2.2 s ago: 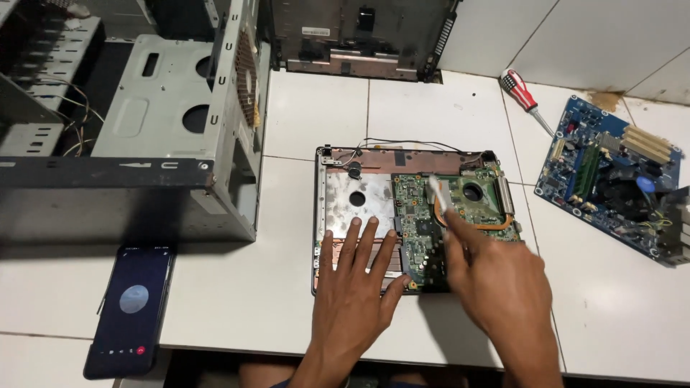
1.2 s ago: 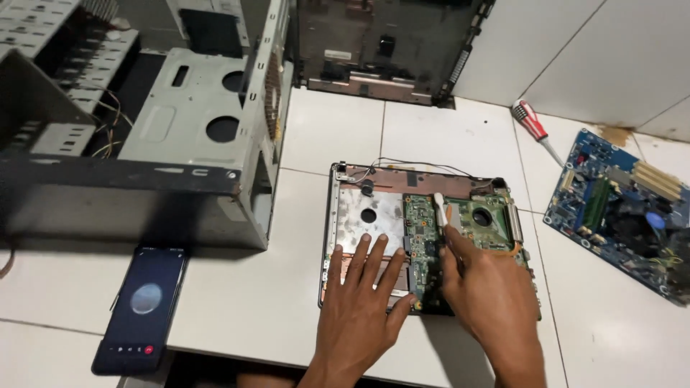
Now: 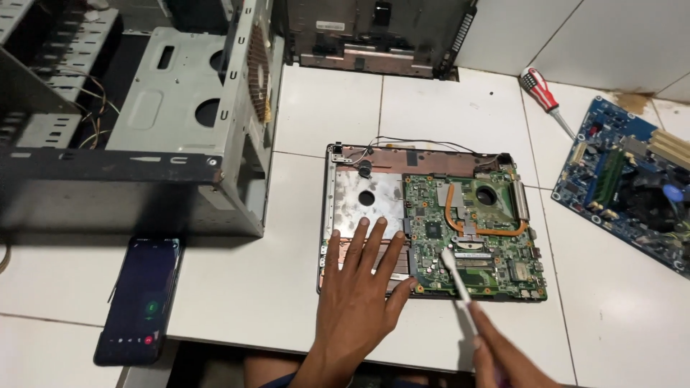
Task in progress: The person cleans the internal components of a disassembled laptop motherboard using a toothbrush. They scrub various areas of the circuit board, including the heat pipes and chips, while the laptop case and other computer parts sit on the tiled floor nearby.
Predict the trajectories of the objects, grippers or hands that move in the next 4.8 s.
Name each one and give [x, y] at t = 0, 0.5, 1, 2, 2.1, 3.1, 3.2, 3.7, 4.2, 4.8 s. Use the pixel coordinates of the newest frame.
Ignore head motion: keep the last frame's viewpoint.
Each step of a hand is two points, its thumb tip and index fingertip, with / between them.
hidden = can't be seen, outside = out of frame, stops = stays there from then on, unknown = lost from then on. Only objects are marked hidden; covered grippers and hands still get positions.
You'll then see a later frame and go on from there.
white and purple toothbrush: [466, 299] [474, 313] [484, 329] [478, 307] [505, 300] [511, 299] [483, 311] [478, 311] [482, 313] [522, 270]

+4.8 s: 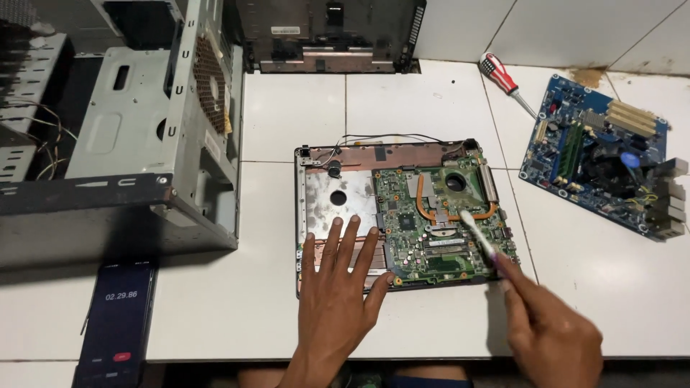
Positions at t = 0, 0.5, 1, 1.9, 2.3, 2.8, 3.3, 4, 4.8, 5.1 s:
white and purple toothbrush: [491, 252] [468, 265] [482, 292] [480, 294] [450, 297] [472, 276] [483, 263] [473, 252] [444, 255] [445, 262]
left hand: [390, 274]/[374, 230] [389, 274]/[374, 229] [384, 271]/[372, 229] [394, 288]/[369, 228] stops
right hand: [497, 295]/[492, 261] [484, 305]/[475, 272] [491, 334]/[489, 293] [492, 332]/[487, 297] [473, 332]/[458, 297] [524, 304]/[492, 275] [507, 283]/[490, 261] [506, 272]/[488, 247] [480, 270]/[454, 251] [477, 271]/[453, 253]

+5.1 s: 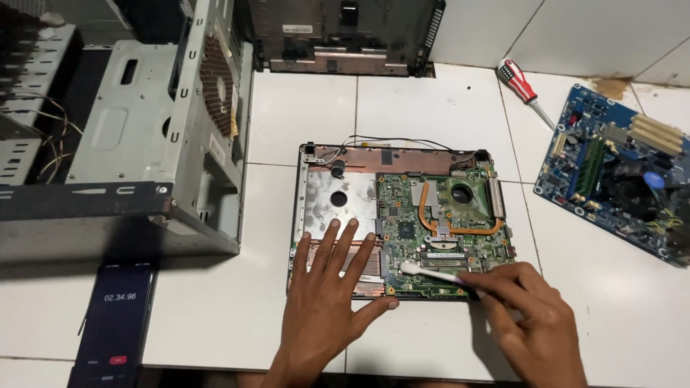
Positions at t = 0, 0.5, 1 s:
white and purple toothbrush: [454, 279] [433, 303] [469, 309]
right hand: [487, 292]/[462, 271] [468, 327]/[444, 303] [482, 345]/[481, 314]

